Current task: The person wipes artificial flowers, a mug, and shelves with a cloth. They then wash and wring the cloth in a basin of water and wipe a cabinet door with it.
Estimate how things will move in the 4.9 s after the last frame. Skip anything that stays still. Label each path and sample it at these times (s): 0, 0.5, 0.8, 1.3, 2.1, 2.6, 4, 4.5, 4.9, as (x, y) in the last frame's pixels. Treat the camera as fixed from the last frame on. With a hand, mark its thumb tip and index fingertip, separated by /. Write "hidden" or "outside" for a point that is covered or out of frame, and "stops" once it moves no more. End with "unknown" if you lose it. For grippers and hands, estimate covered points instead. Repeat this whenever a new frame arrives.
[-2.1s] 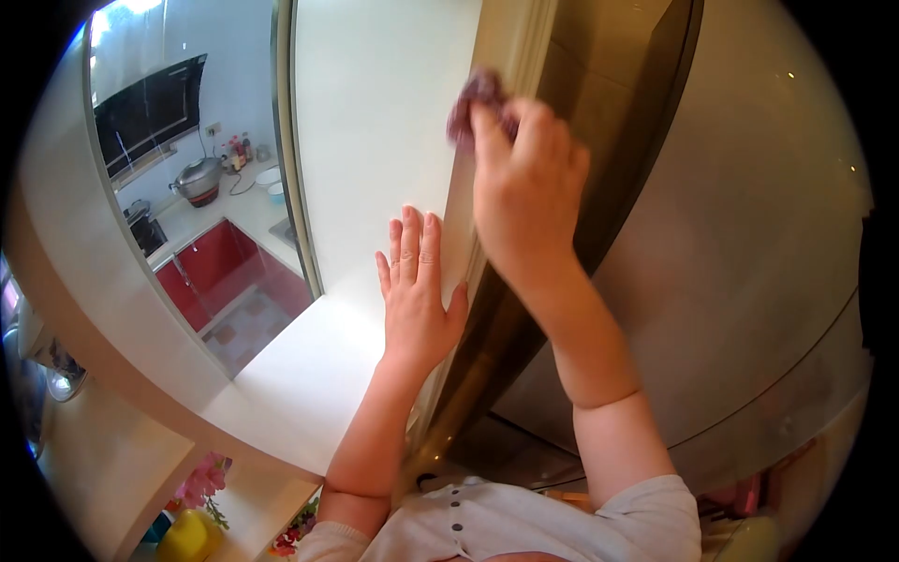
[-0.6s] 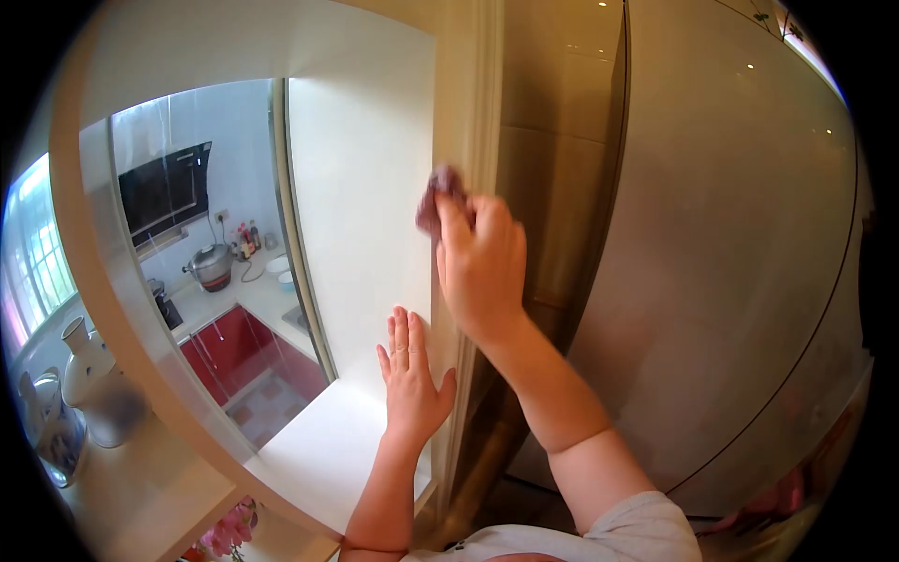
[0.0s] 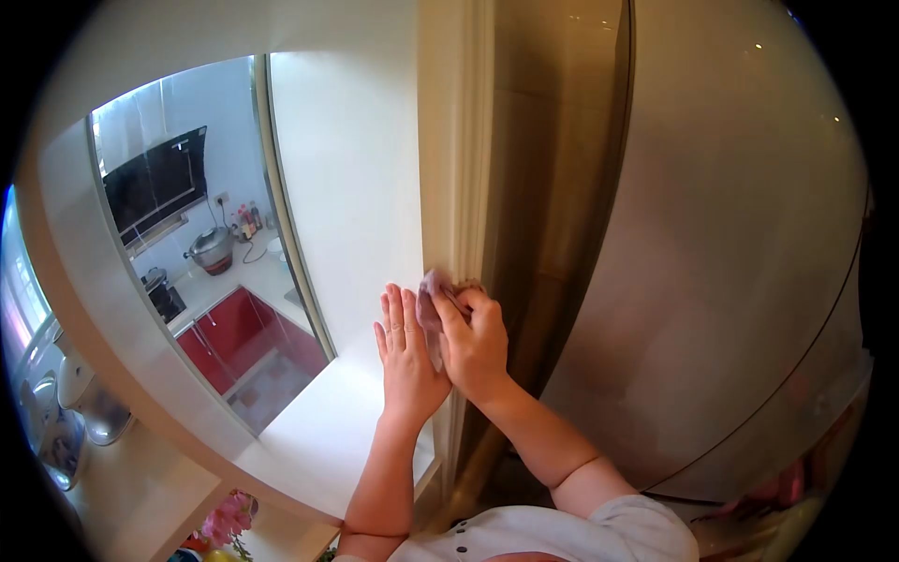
purple cloth: (437, 298) (459, 118) outside outside (438, 27) outside (457, 317) (468, 292) (472, 254)
left hand: (443, 346)/(405, 291) (446, 350)/(399, 295) (444, 352)/(398, 297) (445, 350)/(396, 295) (442, 352)/(394, 296) (442, 354)/(393, 298) (436, 386)/(410, 335) (453, 419)/(430, 368) (444, 413)/(436, 373)
right hand: (441, 300)/(441, 289) (439, 153)/(452, 101) (429, 3)/outside outside (415, 75)/(410, 31) outside (428, 333)/(438, 304) (437, 315)/(441, 286) (445, 279)/(444, 245)

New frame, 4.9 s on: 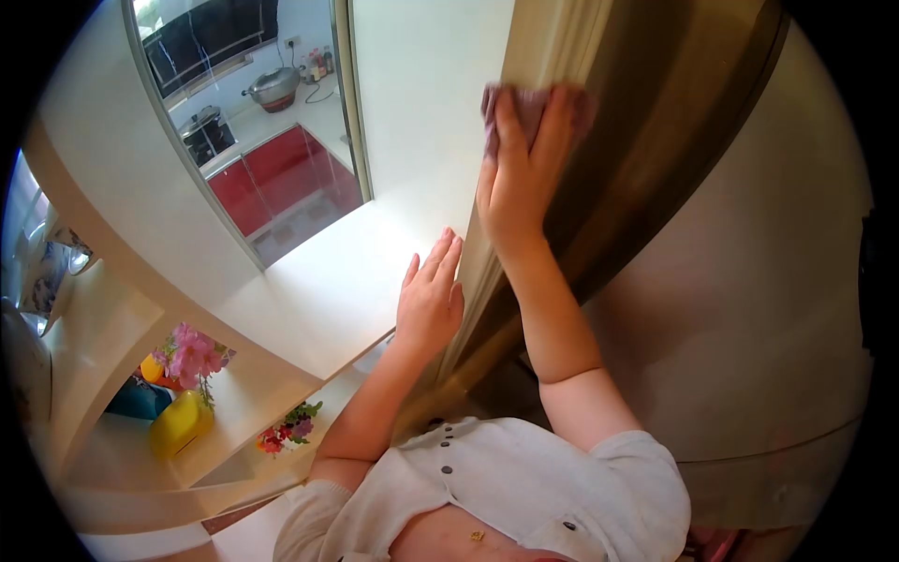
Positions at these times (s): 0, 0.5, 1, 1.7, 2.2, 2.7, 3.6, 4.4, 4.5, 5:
purple cloth: (531, 112) (477, 277) (497, 212) (448, 225) (474, 319) (479, 312) (469, 319) (444, 340) (440, 344) (439, 347)
left hand: (453, 286)/(457, 239) (419, 308)/(418, 262) (412, 317)/(410, 272) (409, 316)/(406, 273) (411, 317)/(410, 276) (415, 321)/(420, 280) (422, 335)/(435, 299) (404, 394)/(422, 367) (405, 399)/(423, 373) (410, 413)/(426, 386)
right hand: (492, 133)/(496, 90) (456, 280)/(456, 262) (472, 220)/(475, 199) (423, 245)/(421, 222) (476, 319)/(480, 295) (457, 309)/(480, 296) (453, 319)/(483, 307) (439, 351)/(443, 336) (433, 355)/(437, 343) (434, 357)/(436, 352)

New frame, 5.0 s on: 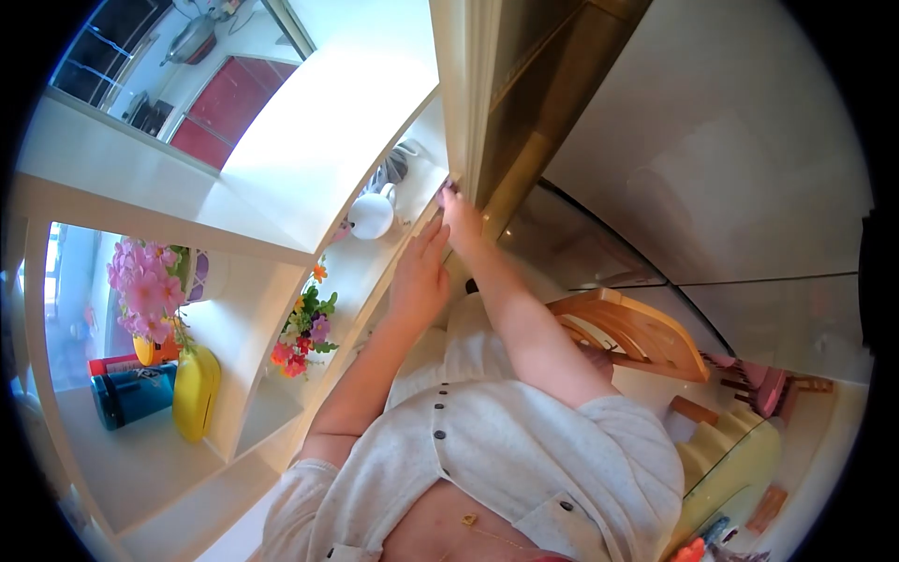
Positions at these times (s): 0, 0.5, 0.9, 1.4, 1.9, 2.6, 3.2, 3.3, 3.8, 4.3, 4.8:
purple cloth: (448, 190) (490, 133) (469, 176) (420, 242) (373, 252) (406, 263) (312, 169) (298, 158) (280, 149) (283, 153) (308, 153)
white lidded mug: (371, 214) (371, 214) (371, 214) (371, 214) (371, 214) (414, 226) (306, 122) (289, 125) (237, 126) (217, 142) (219, 156)
left hand: (436, 268)/(445, 228) (451, 199)/(441, 150) (465, 191)/(452, 165) (411, 233)/(422, 226) (370, 260)/(368, 247) (429, 259)/(384, 231) (316, 166)/(257, 140) (300, 156)/(247, 142) (284, 157)/(231, 153) (286, 164)/(228, 165) (315, 170)/(257, 150)
right hand: (446, 202)/(447, 196) (473, 158)/(488, 127) (470, 173)/(466, 162) (424, 264)/(411, 239) (393, 193)/(379, 187) (441, 198)/(434, 193) (349, 72)/(343, 60) (329, 76)/(322, 65) (270, 90)/(272, 81) (248, 102)/(240, 92) (312, 119)/(292, 118)

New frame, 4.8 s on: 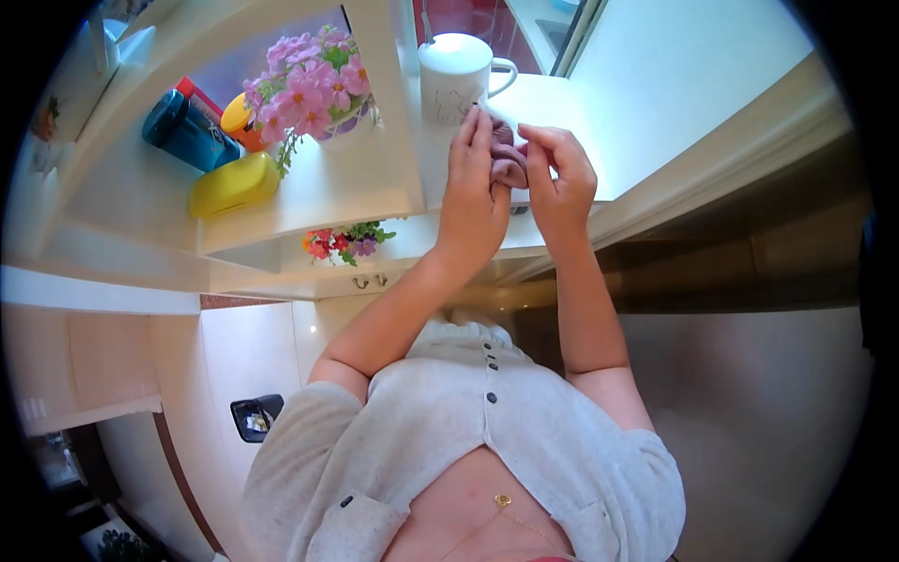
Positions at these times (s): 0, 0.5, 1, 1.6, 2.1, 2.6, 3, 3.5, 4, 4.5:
purple cloth: (506, 159) (412, 286) (343, 288) (342, 270) (379, 256) (439, 235) (510, 211) (511, 199) (509, 202) (475, 283)
pot of multicolored artificial flowers: (346, 243) (346, 243) (346, 243) (341, 244) (372, 325) (528, 298) (572, 136) (566, 112) (552, 126) (552, 126)
left hand: (496, 172)/(481, 116) (410, 295)/(405, 249) (342, 294)/(338, 270) (347, 265)/(335, 238) (358, 346)/(348, 325) (460, 309)/(464, 262) (510, 185)/(510, 146) (508, 160)/(499, 107) (500, 208)/(503, 159) (469, 280)/(483, 261)
right hand: (532, 144)/(524, 128) (422, 270)/(417, 266) (379, 268)/(380, 257) (352, 252)/(359, 225) (396, 338)/(391, 311) (509, 320)/(531, 279) (549, 185)/(567, 143) (549, 155)/(560, 125) (538, 227)/(572, 188) (466, 285)/(478, 269)

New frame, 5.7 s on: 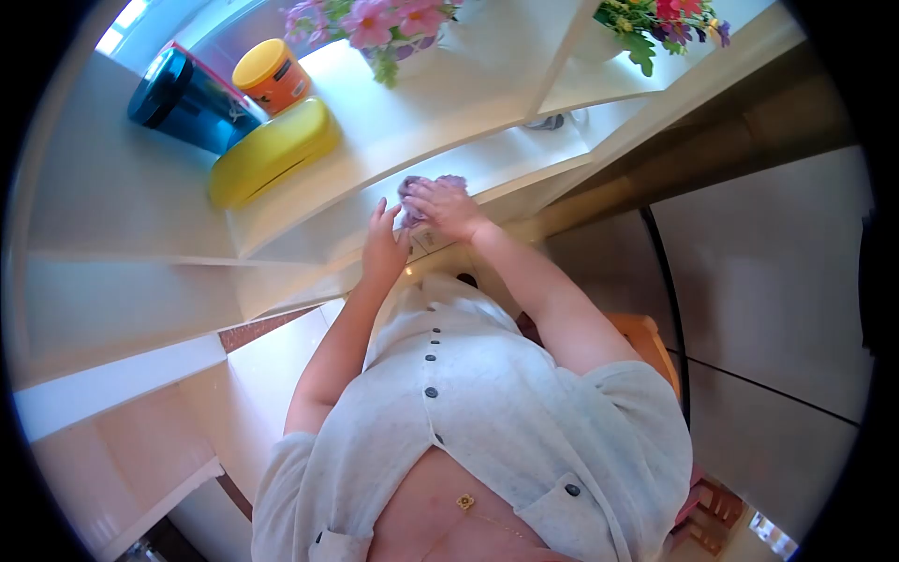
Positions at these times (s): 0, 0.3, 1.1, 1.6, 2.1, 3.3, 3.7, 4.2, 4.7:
purple cloth: (430, 195) (520, 163) (454, 187) (360, 241) (324, 198) hidden hidden hidden hidden
left hand: (407, 231)/(397, 205) (422, 231)/(410, 198) (391, 270)/(388, 231) (344, 291)/(343, 261) (302, 305)/(311, 295) (261, 297)/(261, 279) (183, 297)/(169, 286) unknown
right hand: (424, 217)/(408, 197) (514, 179)/(509, 157) (439, 204)/(449, 177) (351, 258)/(343, 239) (340, 220)/(336, 187) unknown

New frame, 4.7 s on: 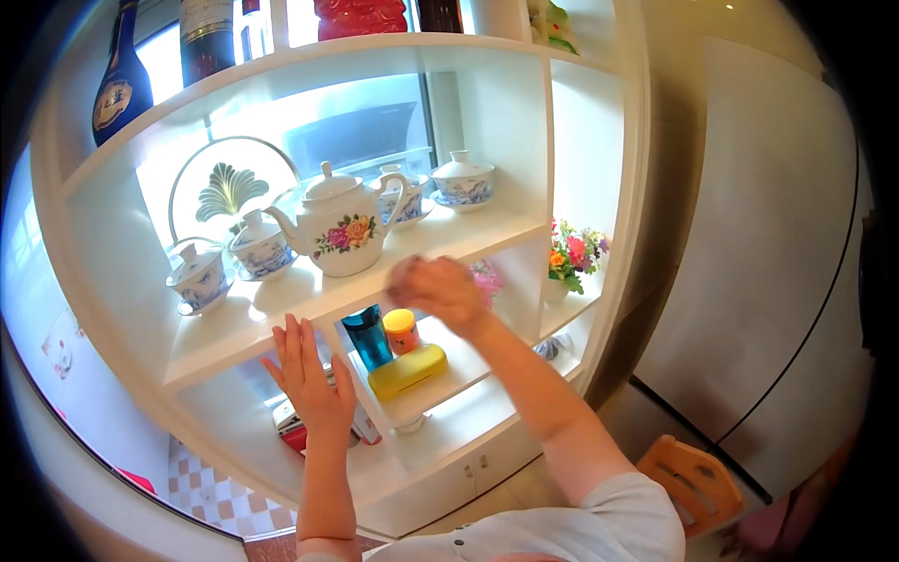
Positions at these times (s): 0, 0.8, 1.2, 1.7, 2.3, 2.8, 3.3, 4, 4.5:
purple cloth: (409, 281) (522, 31) outside outside outside (520, 22) (403, 27) (63, 209) (107, 332)
left hand: (330, 361)/(302, 322) (332, 360)/(308, 325) (327, 356)/(305, 326) (324, 366)/(307, 336) (326, 368)/(310, 338) (330, 372)/(313, 339) (322, 390)/(310, 361) (234, 471)/(223, 449) (226, 490)/(219, 473)
right hand: (417, 303)/(406, 294) (526, 35)/(523, 19) outside outside outside (523, 31)/(519, 16) (391, 52)/(386, 35) (60, 202)/(56, 191) (99, 341)/(80, 324)

